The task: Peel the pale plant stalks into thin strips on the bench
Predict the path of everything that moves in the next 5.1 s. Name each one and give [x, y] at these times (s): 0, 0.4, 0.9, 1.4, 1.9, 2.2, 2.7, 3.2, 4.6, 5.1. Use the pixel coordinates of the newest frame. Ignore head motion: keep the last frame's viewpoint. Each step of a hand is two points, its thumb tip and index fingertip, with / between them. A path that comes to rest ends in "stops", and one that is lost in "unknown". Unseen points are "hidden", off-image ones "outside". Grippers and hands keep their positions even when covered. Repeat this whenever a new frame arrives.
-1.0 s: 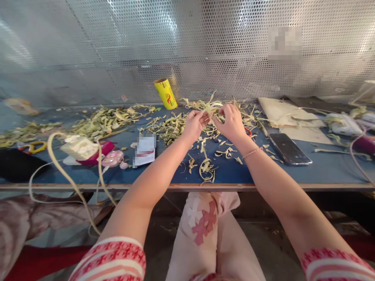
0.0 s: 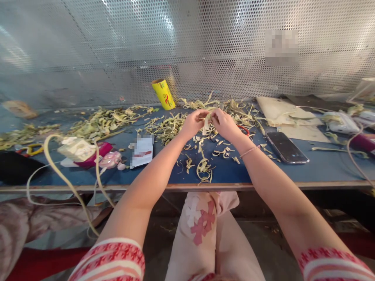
left hand: [212, 120]/[210, 114] [211, 119]/[209, 115] [211, 118]/[207, 115] [208, 114]/[208, 113] [208, 112]/[206, 116] [208, 113]/[207, 116] [206, 112]/[207, 113] [208, 115]/[206, 115] [214, 121]/[211, 123] [209, 117]/[206, 123]

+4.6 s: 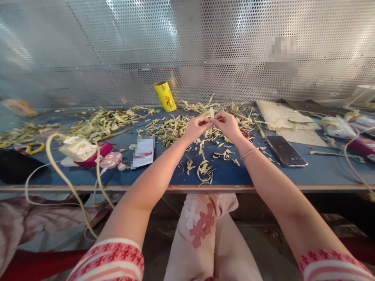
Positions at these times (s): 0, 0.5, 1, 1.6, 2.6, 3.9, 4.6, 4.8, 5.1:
left hand: [215, 123]/[212, 126] [211, 120]/[207, 126] [214, 124]/[209, 128] [216, 120]/[213, 128] [215, 121]/[215, 127] [214, 120]/[211, 122] [212, 119]/[211, 121] [210, 119]/[209, 119] [211, 121]/[207, 118]

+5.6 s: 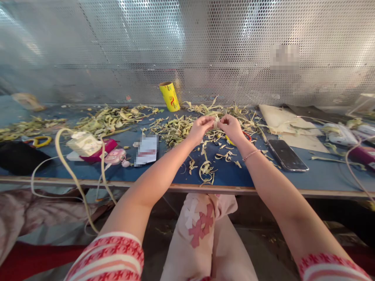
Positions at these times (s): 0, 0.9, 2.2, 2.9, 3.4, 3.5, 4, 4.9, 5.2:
left hand: [216, 122]/[214, 120] [214, 122]/[213, 123] [212, 118]/[209, 120] [213, 121]/[209, 121] [219, 127]/[216, 127] [219, 126]/[215, 127] [212, 120]/[208, 123] [217, 123]/[214, 129] [214, 124]/[216, 127]
right hand: [218, 124]/[222, 124] [214, 124]/[215, 122] [225, 120]/[229, 107] [215, 123]/[212, 124] [217, 124]/[216, 122] [217, 122]/[217, 122] [211, 131]/[214, 129] [225, 107]/[212, 121] [220, 112]/[214, 118]

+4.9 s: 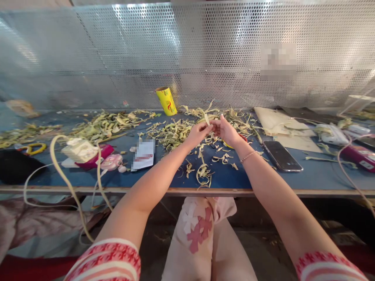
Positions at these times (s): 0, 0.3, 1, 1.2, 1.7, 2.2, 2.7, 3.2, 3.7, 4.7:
pale plant stalk: [209, 122] [208, 125] [210, 130] [210, 128] [207, 126] [209, 124] stops
left hand: [213, 126]/[211, 132] [210, 127]/[212, 130] [211, 134]/[215, 136] [212, 132]/[214, 134] [210, 130]/[211, 130] [209, 129]/[211, 127] [210, 128]/[210, 123] [210, 127]/[207, 122] [208, 127]/[208, 124] [211, 124]/[210, 126]
right hand: [220, 111]/[208, 124] [215, 116]/[210, 121] [211, 122]/[214, 130] [212, 120]/[214, 126] [209, 125]/[214, 129] [207, 126]/[215, 128] [208, 125]/[216, 125] [213, 124]/[217, 120] [214, 125]/[218, 119] [213, 126]/[217, 123]

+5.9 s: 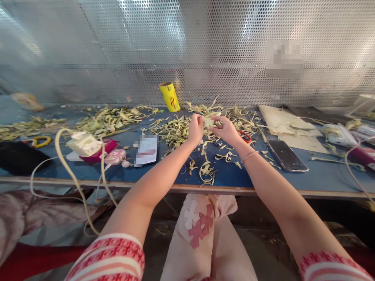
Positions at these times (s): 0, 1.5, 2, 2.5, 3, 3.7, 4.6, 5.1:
left hand: [204, 116]/[202, 120] [193, 110]/[194, 114] [202, 111]/[201, 116] [201, 111]/[200, 116] [211, 114]/[212, 120] [213, 123]/[212, 124] [211, 116]/[210, 121] [206, 114]/[207, 119]
right hand: [209, 129]/[210, 120] [215, 126]/[215, 111] [223, 118]/[223, 112] [214, 121]/[213, 119] [215, 122]/[214, 115] [213, 123]/[213, 116] [212, 126]/[211, 117] [209, 129]/[207, 118]

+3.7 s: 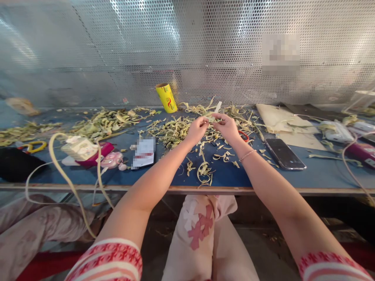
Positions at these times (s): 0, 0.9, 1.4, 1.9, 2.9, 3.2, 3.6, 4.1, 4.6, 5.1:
left hand: [210, 123]/[209, 124] [208, 116]/[207, 121] [203, 115]/[204, 119] [206, 114]/[205, 116] [212, 121]/[212, 120] [212, 122]/[211, 125] [211, 123]/[207, 125] [209, 123]/[206, 124] [213, 123]/[212, 123] [214, 125]/[211, 127]
right hand: [210, 123]/[210, 116] [208, 126]/[207, 117] [206, 129]/[204, 118] [209, 126]/[208, 114] [214, 125]/[212, 119] [214, 125]/[212, 120] [215, 124]/[213, 116] [210, 125]/[208, 126] [211, 121]/[215, 124] [215, 121]/[214, 121]

